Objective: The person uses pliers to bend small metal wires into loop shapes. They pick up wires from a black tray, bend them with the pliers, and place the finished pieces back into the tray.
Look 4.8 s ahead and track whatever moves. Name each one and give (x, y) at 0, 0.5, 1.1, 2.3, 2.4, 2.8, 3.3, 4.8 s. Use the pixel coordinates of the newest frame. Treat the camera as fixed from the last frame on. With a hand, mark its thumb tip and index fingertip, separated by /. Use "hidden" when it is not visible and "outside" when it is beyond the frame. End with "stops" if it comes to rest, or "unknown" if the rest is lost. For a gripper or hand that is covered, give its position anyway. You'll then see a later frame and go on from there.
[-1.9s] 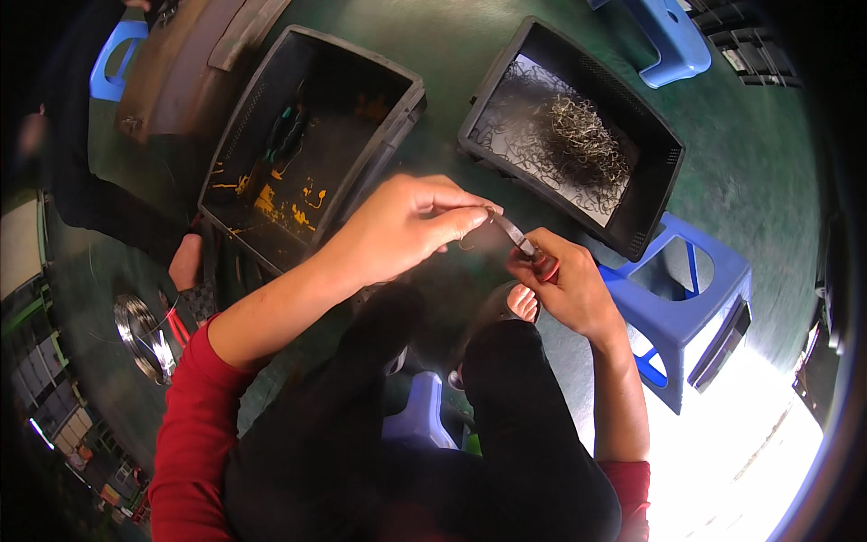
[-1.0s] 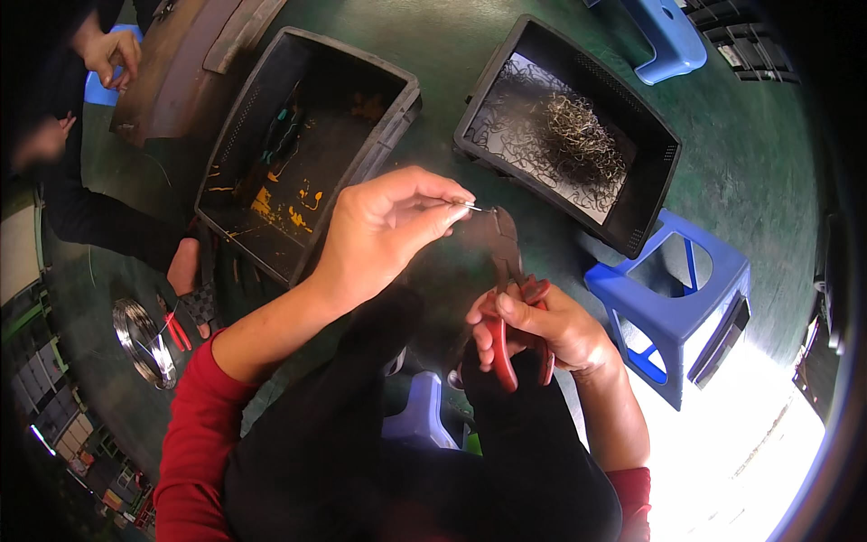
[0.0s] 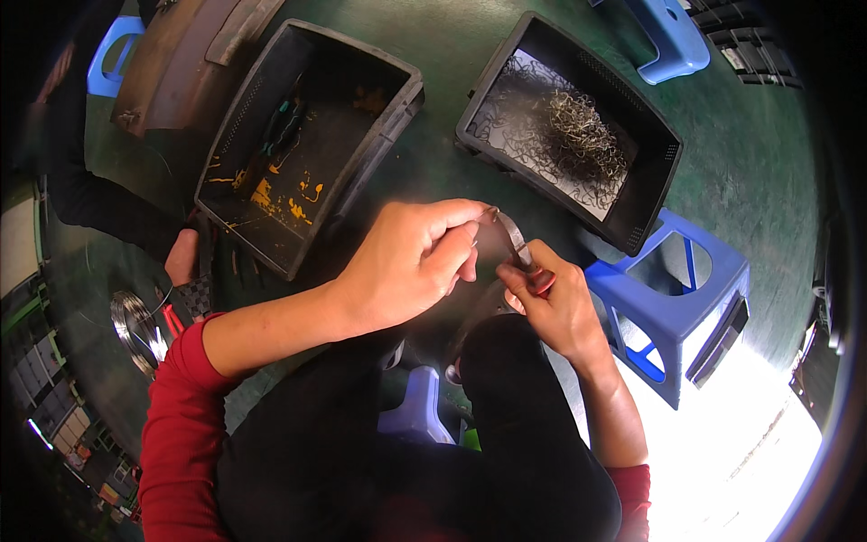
red-handled pliers: (526, 263) (523, 263) (540, 277) (521, 275) (519, 278) (482, 270) (472, 273) (506, 284)
small bent metal wire: (486, 217) (475, 190) hidden hidden hidden hidden hidden hidden
small bent metal wire: hidden hidden hidden hidden hidden (351, 145) (421, 191) (457, 236)
left hand: (470, 230)/(493, 223) (465, 202)/(479, 200) (363, 103)/(363, 84) (324, 174)/(317, 174) (325, 169)/(320, 170) (342, 150)/(353, 134) (402, 192)/(409, 183) (437, 239)/(467, 238)
right hand: (501, 273)/(519, 274) (506, 277)/(510, 280) (524, 286)/(519, 295) (504, 288)/(507, 293) (502, 288)/(506, 293) (467, 293)/(469, 287) (449, 294)/(445, 287) (486, 313)/(488, 308)

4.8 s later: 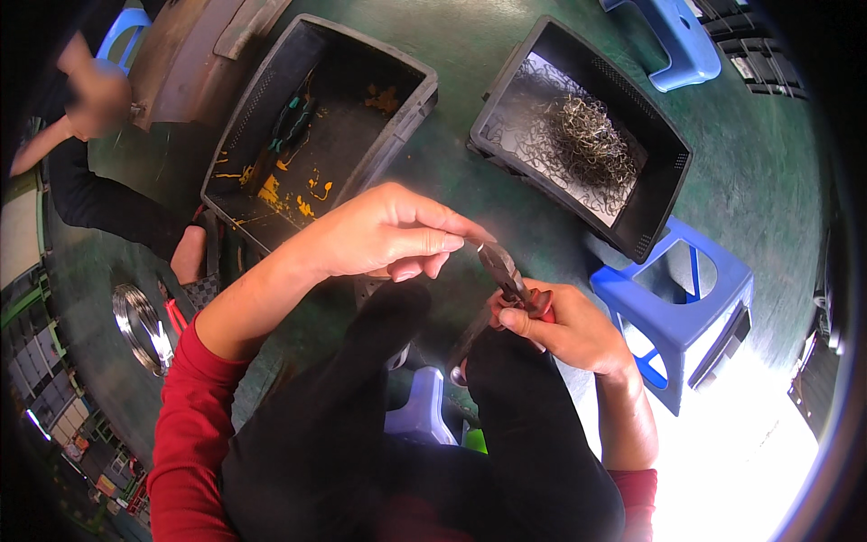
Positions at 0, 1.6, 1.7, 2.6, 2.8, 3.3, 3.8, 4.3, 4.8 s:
red-handled pliers: (518, 290) (519, 296) (519, 297) (524, 283) (508, 306) (504, 314) (530, 278) (529, 285) (528, 286)
small bent metal wire: (471, 241) (480, 255) (480, 255) (472, 216) (472, 202) (484, 224) (492, 227) (491, 231) (493, 241)
left hand: (452, 244)/(481, 243) (463, 261)/(477, 261) (464, 261)/(478, 262) (461, 227)/(473, 226) (463, 217)/(480, 212) (470, 233)/(498, 223) (474, 232)/(488, 235) (475, 234)/(490, 238) (479, 247)/(505, 245)
right hand: (497, 319)/(498, 313) (498, 314)/(508, 318) (499, 312)/(508, 316) (505, 301)/(502, 311) (494, 318)/(474, 330) (501, 324)/(465, 351) (516, 295)/(530, 285) (512, 306)/(522, 294) (504, 312)/(522, 306)

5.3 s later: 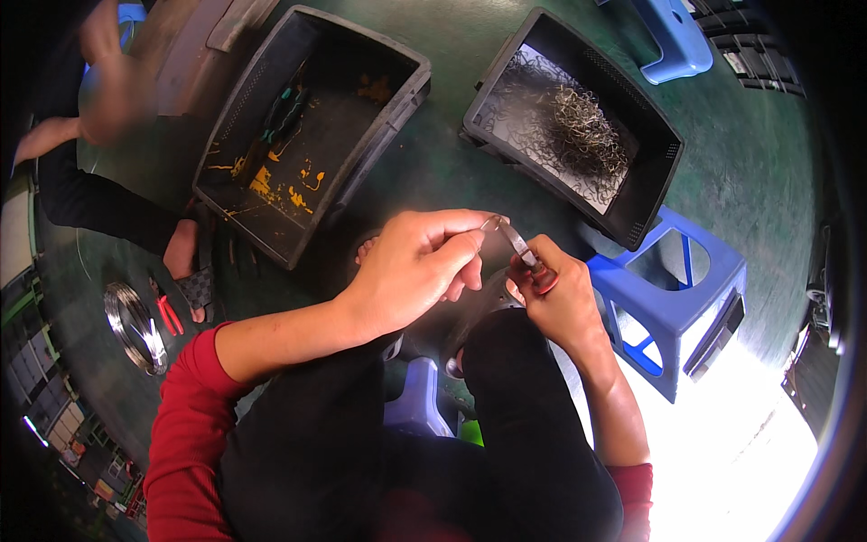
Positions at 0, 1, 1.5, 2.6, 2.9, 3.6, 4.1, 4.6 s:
small bent metal wire: (490, 221) (478, 185) (472, 187) (491, 206) (495, 211) (491, 212) (504, 205) (496, 225)
left hand: (478, 235)/(500, 226) (465, 192)/(486, 189) (447, 169)/(485, 191) (460, 183)/(470, 195) (474, 201)/(474, 234) (473, 212)/(479, 240) (479, 208)/(479, 210) (474, 214)/(476, 221)
right hand: (514, 272)/(524, 262) (517, 289)/(518, 279) (515, 290)/(516, 280) (505, 264)/(519, 266) (511, 262)/(526, 257) (518, 259)/(531, 241) (512, 276)/(509, 272) (534, 271)/(545, 251)

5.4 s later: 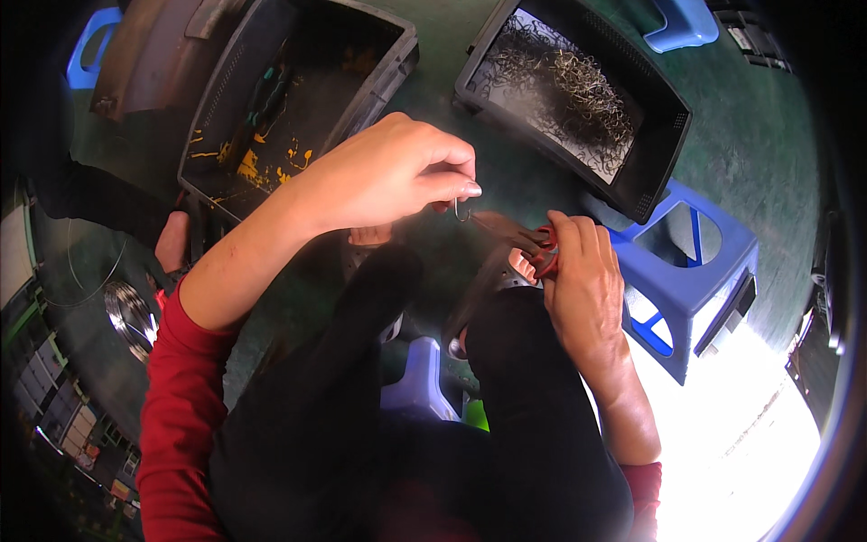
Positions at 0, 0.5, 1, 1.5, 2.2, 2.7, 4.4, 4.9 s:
red-handled pliers: (528, 241) (526, 245) (523, 246) (526, 250) (517, 260) (519, 262) (462, 283) (457, 288)
small bent metal wire: (458, 209) (457, 214) (458, 215) (470, 200) (477, 186) (478, 184) hidden hidden
left hand: (469, 189)/(454, 190) (475, 194)/(457, 193) (478, 197)/(457, 193) (480, 185)/(487, 188) (472, 187)/(512, 186) (476, 184)/(512, 187) unknown
right hand: (558, 267)/(555, 214) (545, 273)/(551, 227) (541, 274)/(547, 225) (524, 269)/(540, 245) (498, 275)/(516, 257) (498, 277)/(515, 268) (456, 307)/(472, 292) (456, 309)/(468, 294)

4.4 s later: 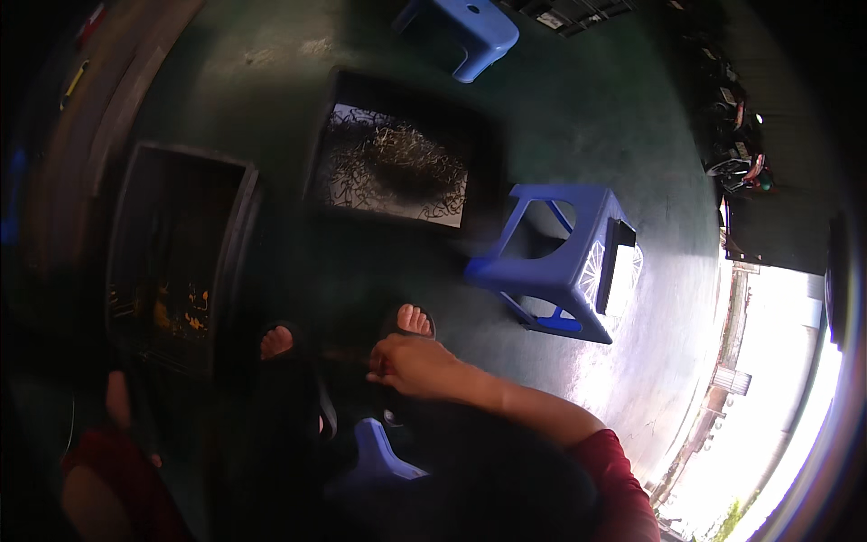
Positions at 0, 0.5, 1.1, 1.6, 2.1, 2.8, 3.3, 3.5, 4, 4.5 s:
red-handled pliers: (363, 359) (361, 365) (391, 352) (383, 352) (367, 298) (386, 262) (374, 311) (371, 314) (379, 310) (390, 306)
small bent metal wire: hidden hidden hidden hidden (222, 253) (346, 286) (303, 272) (300, 272) (310, 277) (321, 283)
right hand: (366, 380)/(376, 363) (366, 382)/(374, 367) (390, 375)/(396, 354) (385, 371)/(389, 352) (349, 343)/(354, 323) (363, 290)/(369, 270) (368, 340)/(367, 319) (364, 342)/(365, 324) (376, 334)/(379, 319) (386, 325)/(391, 307)

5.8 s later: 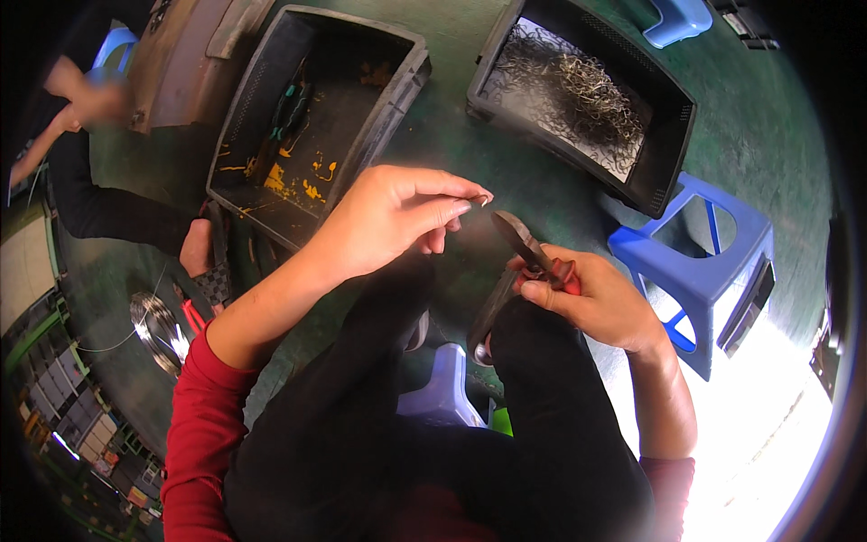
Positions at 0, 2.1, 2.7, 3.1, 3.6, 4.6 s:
red-handled pliers: (542, 263) (544, 259) (540, 241) (541, 252) (526, 275) (558, 246)
small bent metal wire: (478, 199) (495, 217) (493, 199) (489, 167) (483, 173) (499, 183)
left hand: (462, 207)/(484, 199) (482, 225)/(494, 229) (486, 212)/(495, 218) (484, 179)/(498, 176) (473, 165)/(498, 159) (486, 200)/(458, 214)
right hand: (523, 291)/(523, 271) (524, 279)/(530, 270) (525, 254)/(529, 242) (517, 266)/(509, 260) (525, 280)/(475, 297) (540, 262)/(549, 255)

